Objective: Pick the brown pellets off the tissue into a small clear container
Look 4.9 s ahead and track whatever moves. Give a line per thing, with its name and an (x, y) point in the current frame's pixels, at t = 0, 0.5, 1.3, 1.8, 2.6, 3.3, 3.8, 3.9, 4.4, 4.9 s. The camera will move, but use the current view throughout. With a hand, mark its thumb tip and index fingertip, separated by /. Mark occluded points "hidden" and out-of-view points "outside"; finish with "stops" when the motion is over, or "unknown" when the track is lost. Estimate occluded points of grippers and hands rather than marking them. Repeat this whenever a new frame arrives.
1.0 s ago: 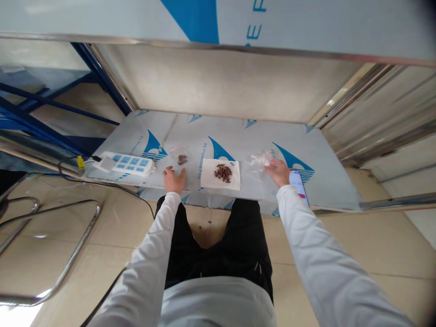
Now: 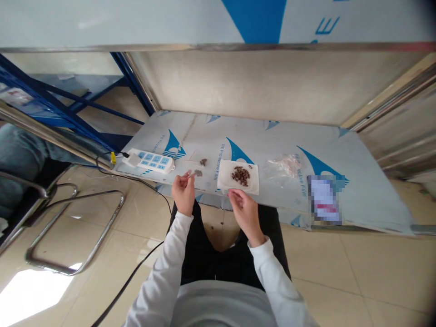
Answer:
small clear zip bag: (193, 174) (221, 199) (245, 230) (240, 212) (246, 175) (252, 175) (241, 172) (240, 173) (263, 169) (295, 165)
left hand: (192, 175)/(191, 181) (218, 202)/(218, 204) (242, 231)/(236, 240) (248, 233)/(239, 195) (244, 167)/(242, 166) (244, 178)/(242, 164) (241, 183)/(232, 161) (240, 173)/(228, 163) (224, 164)/(224, 168) (199, 158)/(193, 155)
right hand: (228, 192)/(227, 191) (225, 203)/(218, 196) (250, 228)/(246, 224) (241, 214)/(241, 205) (252, 193)/(249, 188) (259, 180)/(250, 177) (246, 172)/(248, 173) (245, 169)/(248, 171) (262, 163)/(265, 164) (288, 165)/(301, 157)

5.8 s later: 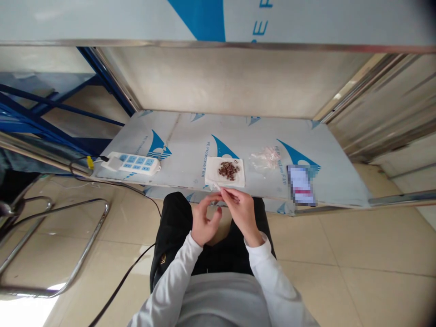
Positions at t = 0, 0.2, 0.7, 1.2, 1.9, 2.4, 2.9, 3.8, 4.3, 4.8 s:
small clear zip bag: (216, 190) (220, 201) (217, 204) (219, 207) (222, 201) (221, 202) (230, 176) (229, 164) (232, 168) (224, 167)
left hand: (221, 204)/(224, 197) (220, 199)/(219, 196) (224, 205)/(225, 206) (225, 204)/(224, 211) (226, 207)/(221, 217) (223, 211)/(220, 218) (228, 184)/(230, 170) (227, 161)/(230, 162) (228, 173)/(227, 160) (212, 161)/(208, 164)
right hand: (221, 192)/(218, 190) (224, 203)/(218, 195) (221, 212)/(220, 208) (223, 207)/(218, 212) (232, 204)/(229, 205) (235, 203)/(225, 208) (235, 176)/(231, 175) (243, 193)/(238, 192) (235, 174)/(234, 173) (233, 162)/(233, 165)

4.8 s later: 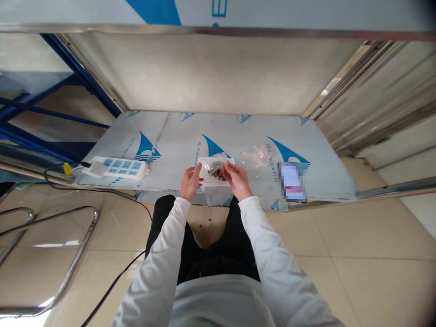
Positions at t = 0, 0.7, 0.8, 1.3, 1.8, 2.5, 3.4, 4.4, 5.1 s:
small clear zip bag: (215, 167) (219, 165) (220, 167) (217, 162) (218, 159) hidden hidden hidden hidden
bunch of empty clear zip bags: (255, 157) (255, 157) (255, 157) (255, 157) (255, 157) (255, 157) (257, 156) (257, 153) (168, 153)
left hand: (202, 161)/(199, 164) (209, 159)/(212, 161) (212, 159)/(214, 161) (211, 157)/(211, 158) (209, 154)/(209, 155) (197, 187)/(198, 183) (202, 189)/(202, 176) (213, 182)/(209, 170) (166, 153)/(164, 151)
right hand: (224, 161)/(225, 164) (227, 168)/(226, 163) (225, 164)/(227, 153) (223, 152)/(219, 153) (219, 158)/(220, 154) unknown

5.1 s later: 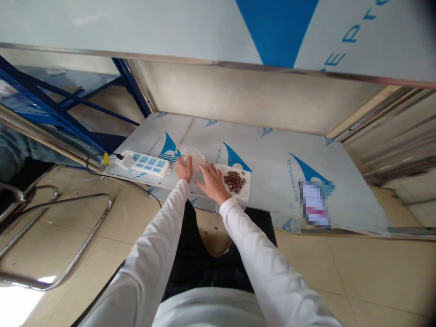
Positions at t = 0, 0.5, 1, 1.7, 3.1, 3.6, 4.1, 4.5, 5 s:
small clear zip bag: hidden hidden hidden (185, 161) (232, 236) (222, 238) (226, 211) (233, 224) (227, 225)
left hand: (189, 157)/(187, 154) (215, 180)/(218, 172) (224, 187)/(225, 178) (187, 159)/(188, 159) (235, 240)/(238, 221) (227, 237)/(224, 229) (231, 213)/(227, 203) (236, 229)/(237, 216) (234, 224)/(232, 216)
right hand: (197, 182)/(198, 165) (245, 195)/(244, 189) (251, 195)/(252, 188) (232, 217)/(227, 208) (234, 232)/(236, 247) (240, 182)/(238, 179) (242, 194)/(238, 187) (231, 226)/(227, 226) (246, 203)/(241, 200)

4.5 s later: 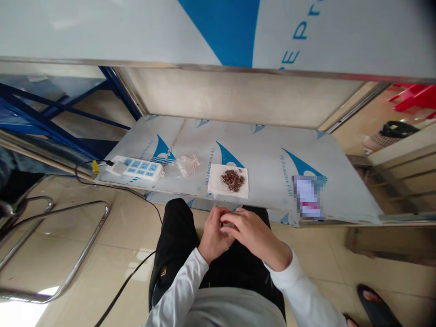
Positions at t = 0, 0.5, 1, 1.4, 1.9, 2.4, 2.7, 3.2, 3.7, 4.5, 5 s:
small clear zip bag: (227, 223) (221, 224) (219, 221) (220, 215) (222, 223) (219, 220) (219, 219) (219, 217) (220, 223) (216, 221) (221, 221)
left hand: (230, 229)/(230, 215) (228, 224)/(225, 215) (228, 219)/(222, 206) (229, 215)/(223, 199) (232, 225)/(228, 205) (228, 218)/(222, 203) (228, 217)/(222, 203) (226, 215)/(223, 202) (228, 225)/(228, 207) (226, 218)/(221, 205) (232, 225)/(226, 206)
right hand: (225, 225)/(221, 226) (239, 202)/(233, 199) (238, 179)/(234, 179) (232, 200)/(229, 199) (224, 222)/(219, 219) (225, 216)/(219, 213) (240, 190)/(240, 187) (240, 195)/(239, 194) (225, 225)/(222, 227) (242, 189)/(240, 189) (222, 233)/(218, 227)

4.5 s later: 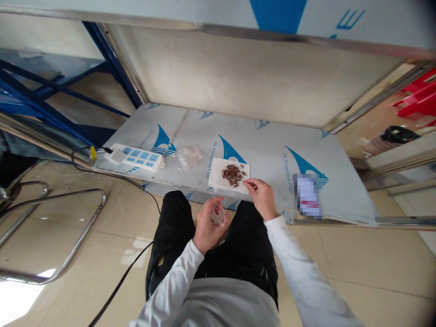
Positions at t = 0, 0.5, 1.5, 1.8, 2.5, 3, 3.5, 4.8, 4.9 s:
small clear zip bag: (217, 215) (223, 216) (234, 214) (235, 209) (234, 213) (234, 216) (235, 218) (267, 176) (267, 176)
left hand: (227, 213)/(223, 200) (233, 220)/(228, 200) (231, 204)/(230, 206) (236, 201)/(235, 202) (240, 206)/(240, 205) (238, 212)/(236, 209) (238, 211)/(240, 213) (202, 160)/(197, 154) (199, 156)/(198, 154)
right hand: (244, 185)/(242, 185) (224, 227)/(220, 221) (238, 209)/(237, 200) (241, 204)/(238, 200) (243, 210)/(243, 207) (241, 212)/(240, 210) (244, 213)/(242, 214) (275, 163)/(279, 159) (274, 166)/(277, 159)

